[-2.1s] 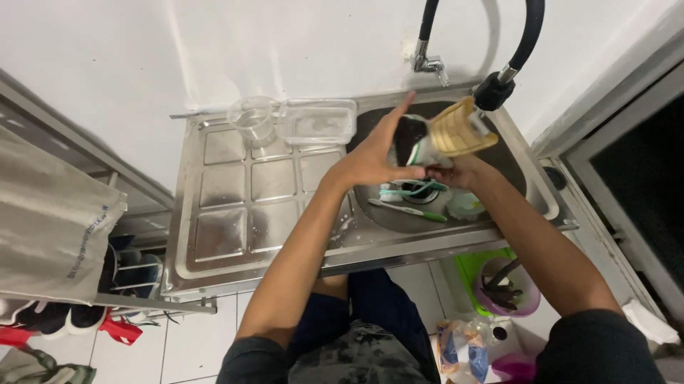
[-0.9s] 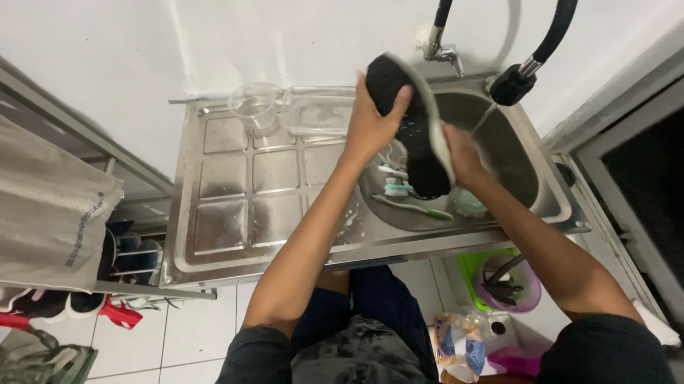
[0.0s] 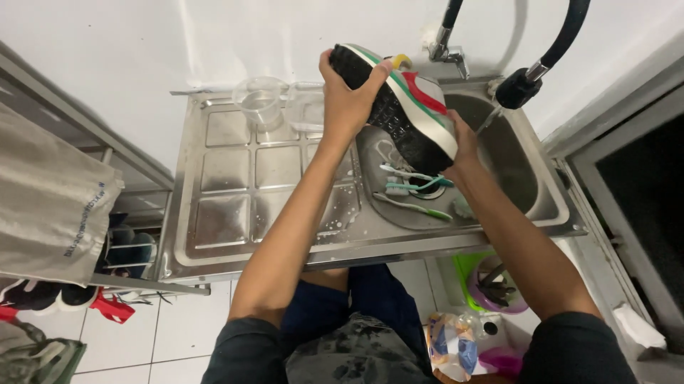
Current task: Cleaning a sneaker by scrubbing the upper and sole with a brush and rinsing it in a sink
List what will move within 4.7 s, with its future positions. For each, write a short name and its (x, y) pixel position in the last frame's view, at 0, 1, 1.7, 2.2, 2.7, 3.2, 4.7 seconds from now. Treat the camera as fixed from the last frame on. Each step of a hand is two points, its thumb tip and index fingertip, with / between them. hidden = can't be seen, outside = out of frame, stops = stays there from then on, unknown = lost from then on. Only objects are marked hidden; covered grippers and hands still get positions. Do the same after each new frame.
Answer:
white, red and green sneaker: (400, 109) (312, 182) (246, 191) (325, 178) (314, 167) (316, 194) (288, 203)
long mint-green brush: (413, 188) (413, 188) (413, 188) (413, 188) (412, 178) (407, 169) (302, 200)
chrome faucet handle: (461, 64) (461, 64) (461, 64) (464, 54) (452, 40) stops
left hand: (386, 63)/(334, 51) (261, 182)/(249, 170) (301, 330)/(353, 312) (296, 202)/(286, 135) (274, 211)/(272, 171) (252, 222)/(272, 179) (245, 179)/(223, 152)
right hand: (443, 111)/(430, 114) (413, 167)/(433, 179) (419, 164)/(424, 167) (478, 40)/(467, 51) (444, 188)/(440, 176) (440, 169)/(428, 159) (380, 218)/(338, 215)

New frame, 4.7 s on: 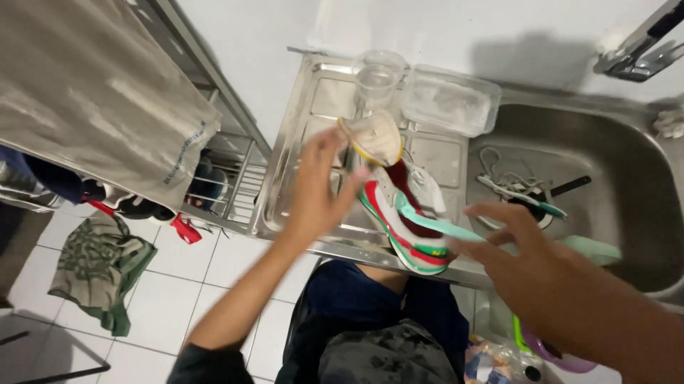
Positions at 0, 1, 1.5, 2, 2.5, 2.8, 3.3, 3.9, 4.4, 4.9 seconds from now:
white, red and green sneaker: (401, 208) (384, 211) (394, 209) (394, 205) (398, 207) (400, 203) (401, 204) (408, 210) (407, 201) (414, 190)
long mint-green brush: (447, 228) (384, 226) (388, 231) (390, 239) (381, 254) (383, 243) (388, 234) (403, 260) (390, 262) (393, 228)
left hand: (364, 170)/(348, 136) (400, 279)/(349, 199) (399, 288)/(356, 205) (381, 279)/(358, 204) (377, 258)/(362, 207) (376, 262)/(358, 213) (399, 277)/(366, 207) (397, 276)/(371, 209) (377, 262)/(367, 211) (381, 282)/(363, 205)
right hand: (508, 259)/(457, 239) (408, 290)/(424, 291) (398, 290)/(409, 291) (363, 310)/(388, 308) (320, 328)/(357, 339) (347, 302)/(379, 315) (398, 187)/(396, 203) (375, 210)/(373, 199) (337, 325)/(337, 316) (350, 283)/(335, 266)

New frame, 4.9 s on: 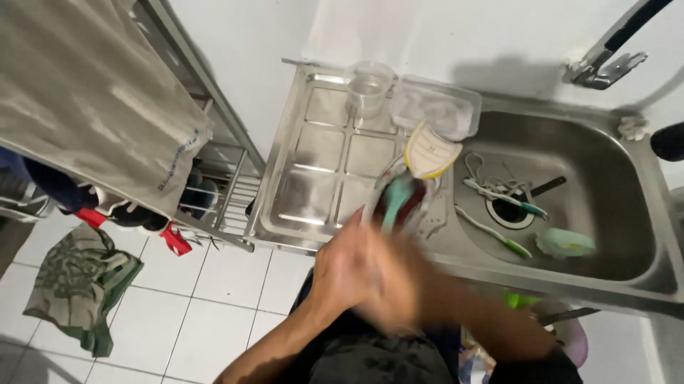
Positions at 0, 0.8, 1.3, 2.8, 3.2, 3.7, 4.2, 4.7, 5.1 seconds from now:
white, red and green sneaker: (404, 194) (410, 190) (397, 216) (409, 216) stops
long mint-green brush: (390, 215) (401, 202) (456, 188) (450, 186) (444, 186) (441, 191) (442, 194) (448, 182) (449, 184)
left hand: (376, 283)/(356, 209) (396, 271)/(366, 210) (371, 274)/(365, 211) (394, 275)/(376, 215) (388, 271)/(370, 211) (391, 272)/(374, 212) (390, 273)/(375, 209) stops
right hand: (350, 274)/(336, 260) (326, 231)/(326, 223) (504, 188)/(495, 164) (528, 119)/(543, 106) (498, 116)/(466, 148) (490, 133)/(470, 149) (484, 141)/(484, 146) (481, 128)/(493, 127) (483, 132)/(492, 135)

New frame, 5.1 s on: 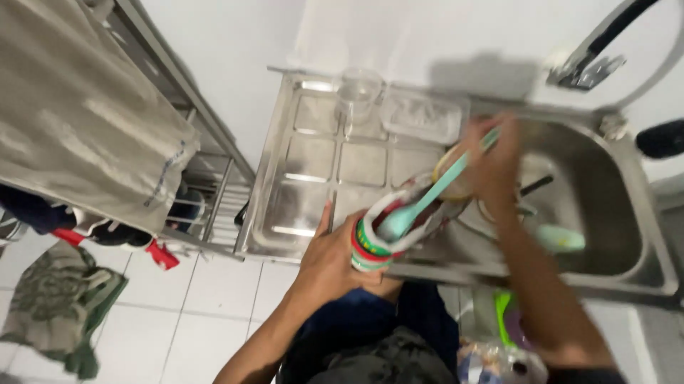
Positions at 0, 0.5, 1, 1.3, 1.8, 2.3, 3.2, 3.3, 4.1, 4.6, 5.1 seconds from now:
long mint-green brush: (444, 182) (434, 189) (440, 189) (430, 190) (449, 174) (464, 162) (449, 175) (438, 180) (429, 184) (459, 192) (497, 211)
left hand: (389, 276)/(375, 210) (380, 271)/(377, 209) (387, 281)/(374, 211) (388, 275)/(376, 212) (390, 273)/(374, 216) (391, 275)/(375, 214) (396, 275)/(374, 214) (395, 277)/(376, 213) (385, 275)/(372, 215) (386, 269)/(369, 214) (404, 271)/(377, 212)
right hand: (476, 130)/(485, 133) (463, 136)/(468, 147) (464, 134)/(481, 142) (448, 138)/(467, 145) (481, 109)/(491, 116) (512, 101)/(517, 117) (488, 122)/(495, 133) (459, 131)/(474, 141) (435, 140)/(452, 154) (500, 176)/(496, 164) (549, 224)/(549, 187)

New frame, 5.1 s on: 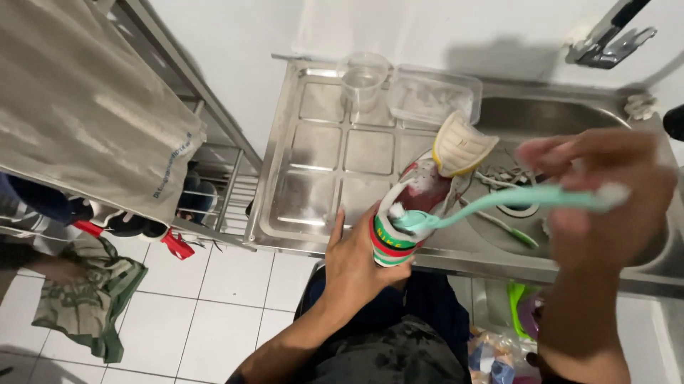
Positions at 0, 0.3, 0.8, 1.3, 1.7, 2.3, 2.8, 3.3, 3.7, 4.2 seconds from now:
white, red and green sneaker: (419, 197) (421, 198) (424, 193) (422, 194) (428, 189) (435, 182) (434, 184) (431, 189) (425, 187) (423, 197)
long mint-green brush: (504, 198) (431, 257) (418, 213) (409, 222) (435, 175) (436, 186) (441, 198) (414, 202) (426, 187) hidden
left hand: (410, 261)/(381, 202) (412, 257)/(379, 203) (394, 251)/(380, 202) (387, 247)/(377, 205) (409, 263)/(379, 208) (403, 265)/(376, 220) (399, 268)/(376, 223) (390, 252)/(387, 218) (409, 265)/(378, 207) (409, 264)/(385, 201)
right hand: (560, 211)/(561, 171) (409, 320)/(399, 286) (370, 286)/(393, 279) (362, 305)/(373, 301) (388, 209)/(388, 211) (365, 219)/(371, 204) (361, 220)/(360, 215) (370, 259)/(369, 247) (391, 221)/(394, 235) (387, 182)/(381, 175)

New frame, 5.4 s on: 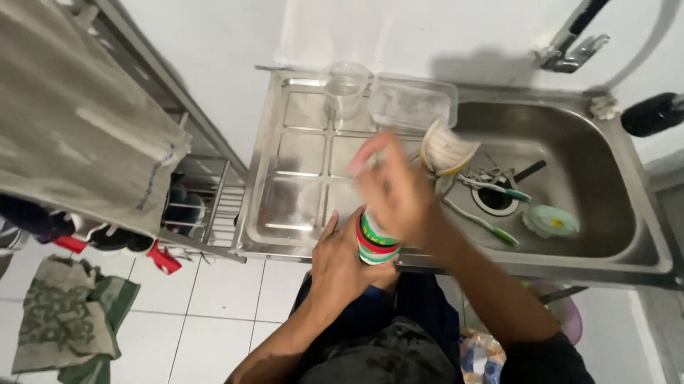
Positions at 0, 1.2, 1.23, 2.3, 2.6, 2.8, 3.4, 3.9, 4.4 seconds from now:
long mint-green brush: (378, 166) (425, 182) (424, 178) (454, 168) (469, 150) (439, 167) (469, 151) (449, 157) (433, 164)
left hand: (391, 261)/(366, 209) (387, 259)/(369, 200) (384, 258)/(366, 198) (387, 248)/(366, 191) (387, 252)/(365, 194) (386, 250)/(365, 195) (387, 252)/(367, 197) (384, 250)/(365, 194) (386, 255)/(365, 197)
right hand: (361, 172)/(357, 161) (469, 137)/(447, 143) (485, 125)/(451, 120) (518, 96)/(541, 83) (548, 90)/(551, 85) (563, 88)/(581, 75) (524, 85)/(569, 70) (490, 92)/(504, 82) (464, 110)/(479, 109)

